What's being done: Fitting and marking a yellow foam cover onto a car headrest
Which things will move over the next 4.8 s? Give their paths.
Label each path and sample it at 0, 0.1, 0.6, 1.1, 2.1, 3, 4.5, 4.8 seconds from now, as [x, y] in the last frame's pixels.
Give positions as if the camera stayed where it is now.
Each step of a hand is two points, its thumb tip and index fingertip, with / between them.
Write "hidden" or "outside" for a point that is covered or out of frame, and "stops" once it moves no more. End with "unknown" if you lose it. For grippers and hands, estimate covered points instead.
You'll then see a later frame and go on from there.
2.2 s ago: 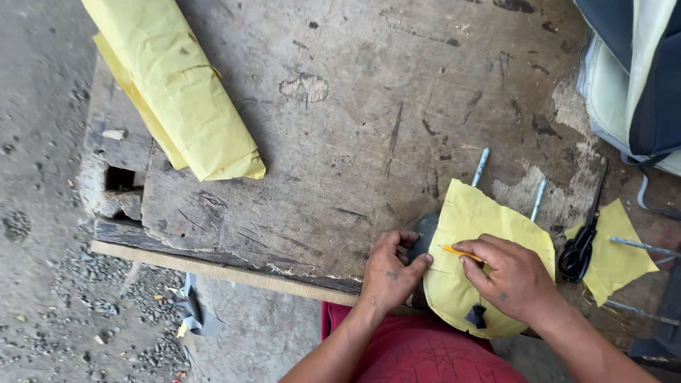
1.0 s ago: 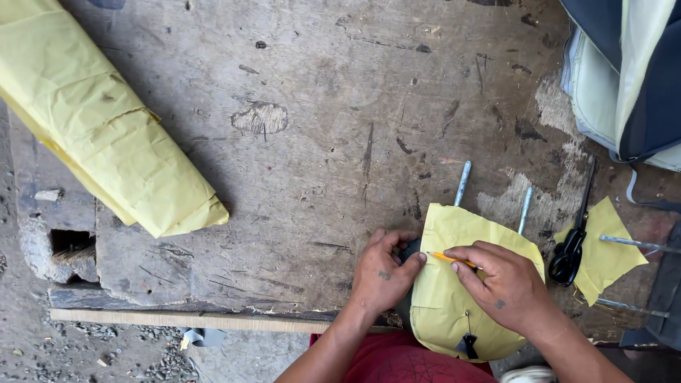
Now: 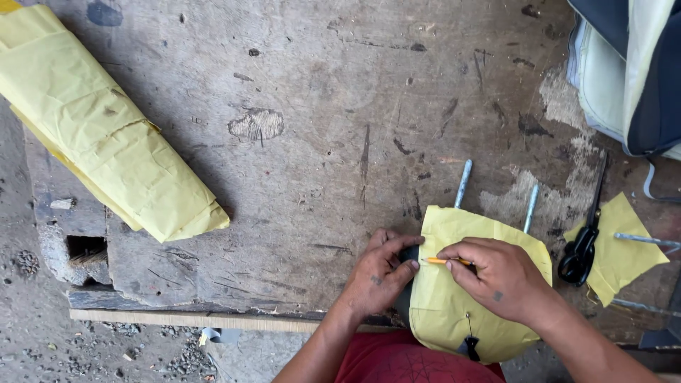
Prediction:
yellow rounded cover pattern sheet: [476, 282] [475, 282] [476, 283] [476, 285] [475, 285] [473, 287] [447, 286] [442, 286]
dark car headrest with metal posts: [469, 279] [469, 279] [470, 281] [468, 289] [467, 288] [462, 294] [443, 293] [436, 300]
orange pencil: [445, 261] [444, 265] [436, 274] [442, 289] [427, 284] [449, 295] [408, 282] [403, 275]
left hand: [410, 266]/[419, 243] [409, 265]/[419, 241] [411, 262]/[418, 238] [412, 309]/[414, 285] [411, 303]/[412, 293] [415, 321]/[407, 289] [391, 318]/[379, 282] [398, 321]/[380, 290]
right hand: [454, 267]/[445, 258] [450, 271]/[441, 261] [448, 281]/[440, 274] [458, 301]/[446, 284] [441, 293]/[437, 285] [461, 301]/[445, 296] [411, 310]/[400, 271] [410, 301]/[399, 264]

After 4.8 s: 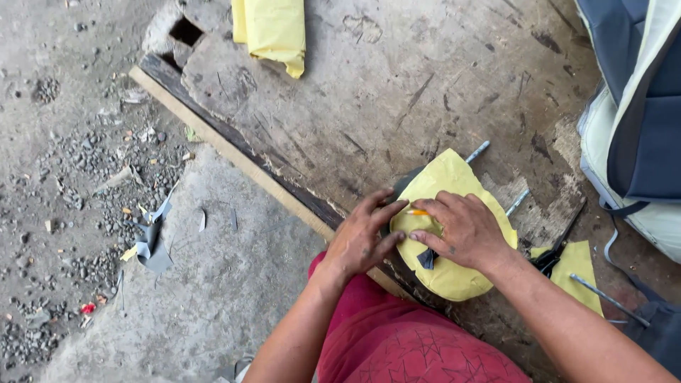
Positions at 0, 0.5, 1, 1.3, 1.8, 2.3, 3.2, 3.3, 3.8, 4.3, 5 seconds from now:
yellow rounded cover pattern sheet: [452, 223] [453, 223] [454, 222] [453, 220] [453, 220] [452, 220] [446, 220] [445, 219] [453, 228] [445, 219] [444, 193]
dark car headrest with metal posts: [447, 226] [448, 225] [447, 225] [446, 223] [446, 223] [445, 223] [440, 223] [439, 222] [449, 229] [443, 221] [442, 194]
orange pencil: [419, 213] [422, 212] [424, 211] [424, 210] [420, 217] [407, 228] [415, 215] [413, 214] [556, 243] [559, 320] [512, 290]
left hand: [403, 236]/[403, 202] [398, 233]/[402, 210] [394, 224]/[395, 219] [394, 226]/[394, 220] [395, 225]/[394, 221] [394, 227]/[395, 220] [390, 226]/[397, 217] [389, 225]/[396, 217] [378, 233]/[381, 213] [400, 249]/[394, 244] [395, 195]/[378, 173]
right hand: [414, 236]/[419, 205] [415, 233]/[419, 204] [417, 232]/[420, 203] [415, 230]/[420, 204] [416, 226]/[417, 208] [414, 222]/[418, 221] [424, 219]/[432, 216] [424, 217]/[432, 215] [556, 249]/[555, 232] [555, 319]/[559, 315] [509, 290]/[505, 277]

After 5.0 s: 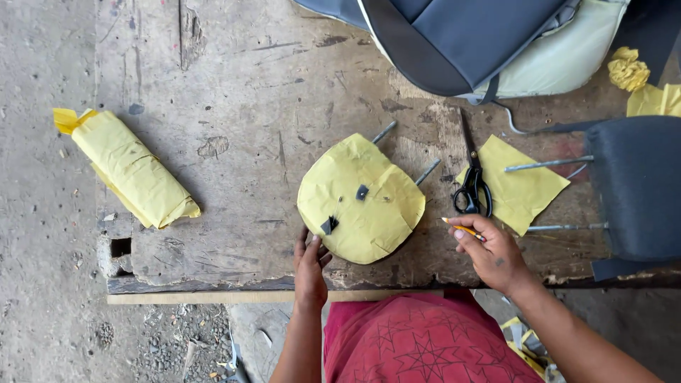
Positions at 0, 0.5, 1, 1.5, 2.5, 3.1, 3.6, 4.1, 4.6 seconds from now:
yellow rounded cover pattern sheet: [360, 199] [365, 197] [339, 189] [351, 226] [338, 227] [337, 219] [345, 223] stops
dark car headrest with metal posts: [360, 201] [363, 198] [337, 192] [349, 228] [335, 229] [335, 219] [343, 224] stops
orange pencil: [464, 229] [445, 238] [420, 261] [406, 264] [337, 203] [367, 221] [358, 209] [357, 217] [364, 210]
left hand: [318, 237]/[306, 227] [330, 233]/[330, 222] [292, 208]/[298, 206] [312, 265]/[322, 258] [296, 206]/[306, 194] [308, 224]/[290, 190] [325, 242]/[298, 197] stops
right hand: [459, 232]/[452, 222] [440, 240]/[435, 231] [415, 266]/[410, 254] [401, 270]/[397, 255] [333, 209]/[326, 197] [361, 226]/[358, 218] [356, 212]/[351, 207] [352, 219]/[350, 220] [362, 213]/[359, 211]

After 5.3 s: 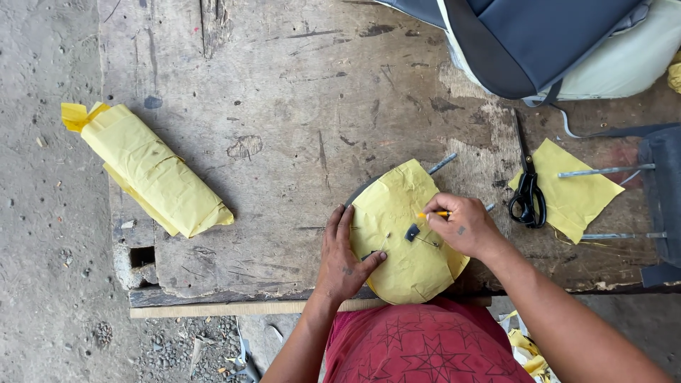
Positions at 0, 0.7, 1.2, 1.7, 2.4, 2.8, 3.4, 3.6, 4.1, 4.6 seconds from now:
yellow rounded cover pattern sheet: [408, 232] [408, 239] [392, 248] [382, 245] [383, 239] [385, 239] [426, 243] [450, 244] [458, 245] [467, 249]
dark car headrest with metal posts: [405, 233] [403, 233] [404, 232] [402, 232] [401, 230] [401, 229] [397, 230] [400, 229] [383, 232] [388, 231]
orange pencil: [434, 214] [468, 237] [396, 222] [406, 215] [408, 217] [431, 215] [523, 265] [540, 257] [568, 230] [564, 224]
pin with black fabric tab: [374, 260] [374, 260] [374, 260] [374, 260] [374, 260] [374, 260] [368, 256] [372, 256] [359, 255] [359, 258]
left hand: [384, 256]/[351, 206] [375, 246]/[346, 205] [375, 247]/[347, 205] [374, 248]/[347, 206] [373, 245]/[346, 203] [372, 243]/[344, 202] [371, 262]/[371, 254] [372, 257]/[370, 256] [355, 256]/[353, 255] [365, 263]/[357, 249]
right hand: [431, 220]/[427, 218] [466, 246]/[457, 231] [393, 226]/[390, 224] [406, 219]/[400, 219] [407, 220]/[403, 222] [429, 219]/[420, 212] [522, 269]/[514, 258] [539, 262]/[531, 252] [583, 240]/[570, 231] [576, 231]/[564, 222]

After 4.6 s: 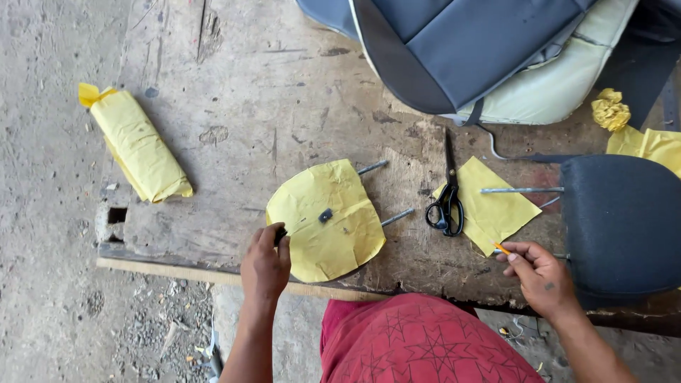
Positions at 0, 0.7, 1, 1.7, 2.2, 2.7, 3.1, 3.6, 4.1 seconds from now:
yellow rounded cover pattern sheet: [325, 220] [298, 222] [298, 222] [298, 222] [310, 216] [283, 219] [275, 219] [269, 219] [288, 214]
orange pencil: [504, 250] [347, 221] [341, 215] [408, 180] [368, 210] [333, 188] [325, 193] [326, 193] [424, 192]
pin with black fabric tab: [280, 234] [321, 251] [323, 256] [311, 251] [327, 261] [327, 266] [325, 268] [322, 269] [353, 261]
pin with dark gray fabric tab: [326, 216] [329, 216] [332, 212] [388, 187] hidden hidden hidden hidden hidden
left hand: [284, 240]/[280, 226] [320, 259]/[321, 255] [322, 262]/[323, 254] [313, 254]/[316, 248] [328, 267]/[324, 235] [325, 276]/[316, 237] [322, 277]/[314, 238] [319, 278]/[310, 239] [353, 265]/[359, 253]
right hand: [514, 259]/[505, 249] [346, 224]/[338, 208] [340, 219]/[342, 206] [400, 191]/[403, 192] [378, 214]/[371, 209] [338, 191]/[336, 184] [332, 193]/[332, 191] [335, 193]/[335, 193] [435, 202]/[430, 189]

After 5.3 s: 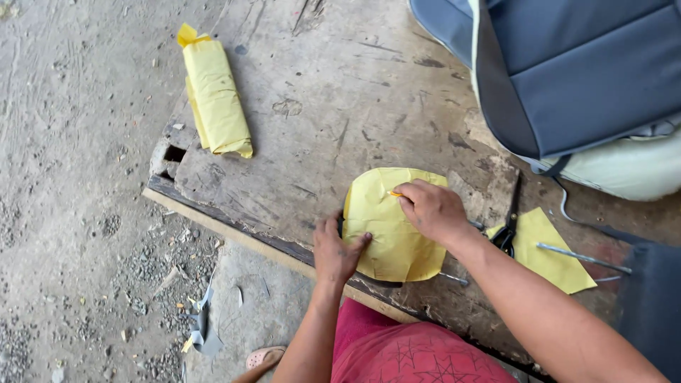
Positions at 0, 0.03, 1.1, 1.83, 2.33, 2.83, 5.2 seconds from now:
yellow rounded cover pattern sheet: [396, 223] [396, 224] [318, 204] [297, 189] [290, 182] [305, 161] [573, 106]
dark car headrest with metal posts: [389, 228] [389, 228] [389, 228] [387, 224] [417, 212] [434, 218] hidden
orange pencil: [396, 194] [395, 194] [513, 270] [484, 264] [463, 259] hidden hidden
blue-gray car seat cover with pale lining: [575, 85] [575, 85] [575, 85] [575, 85] [575, 85] [575, 85] outside
left hand: [370, 237]/[340, 212] [370, 236]/[341, 212] [280, 208]/[272, 207] [264, 214]/[256, 213] [249, 190]/[252, 186] [270, 174]/[276, 172] [493, 7]/[482, 18]
right hand: [401, 199]/[399, 193] [401, 199]/[399, 194] [518, 283]/[521, 276] [385, 283]/[418, 274] [489, 231]/[452, 238] [512, 277]/[501, 278] outside

